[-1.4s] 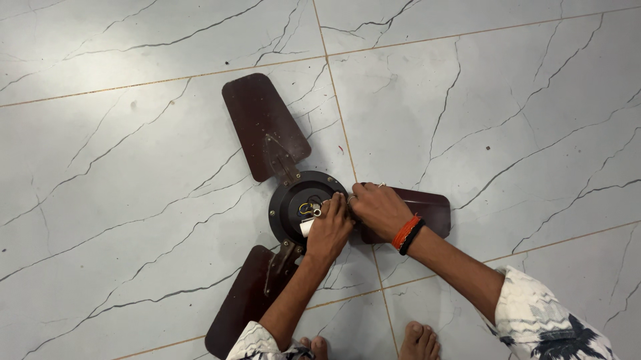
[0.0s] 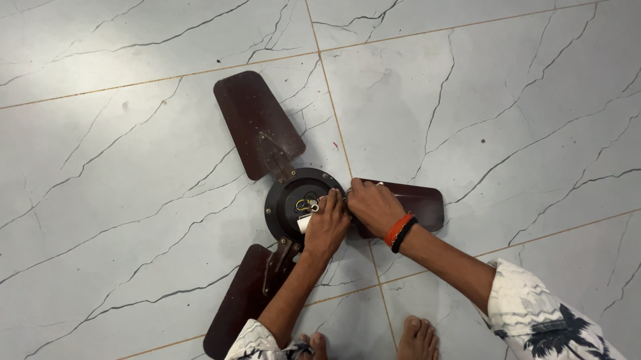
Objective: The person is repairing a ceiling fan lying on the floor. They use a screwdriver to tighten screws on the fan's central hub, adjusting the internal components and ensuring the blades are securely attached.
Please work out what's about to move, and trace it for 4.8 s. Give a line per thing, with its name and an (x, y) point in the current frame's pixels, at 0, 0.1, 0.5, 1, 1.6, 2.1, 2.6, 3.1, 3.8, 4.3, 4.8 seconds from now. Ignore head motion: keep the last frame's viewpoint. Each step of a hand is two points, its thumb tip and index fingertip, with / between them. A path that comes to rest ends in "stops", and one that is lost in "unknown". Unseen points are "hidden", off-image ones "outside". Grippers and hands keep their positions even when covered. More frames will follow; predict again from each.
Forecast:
small screwdriver: hidden hidden hidden hidden hidden hidden (343, 174) (340, 190) (338, 191) stops
left hand: (347, 216)/(338, 202) (347, 217)/(338, 204) (344, 217)/(340, 202) (348, 217)/(339, 200) (347, 218)/(338, 201) (346, 215)/(339, 198) (322, 199)/(327, 194) (254, 190)/(272, 221) (260, 188)/(279, 219) (265, 188)/(279, 219) (266, 188)/(281, 219)
right hand: (362, 204)/(362, 199) (364, 201)/(364, 198) (357, 199)/(356, 193) (358, 199)/(356, 193) (359, 201)/(358, 195) (379, 202)/(376, 193) (334, 179)/(341, 187) (345, 175)/(348, 206) (345, 172)/(346, 207) stops

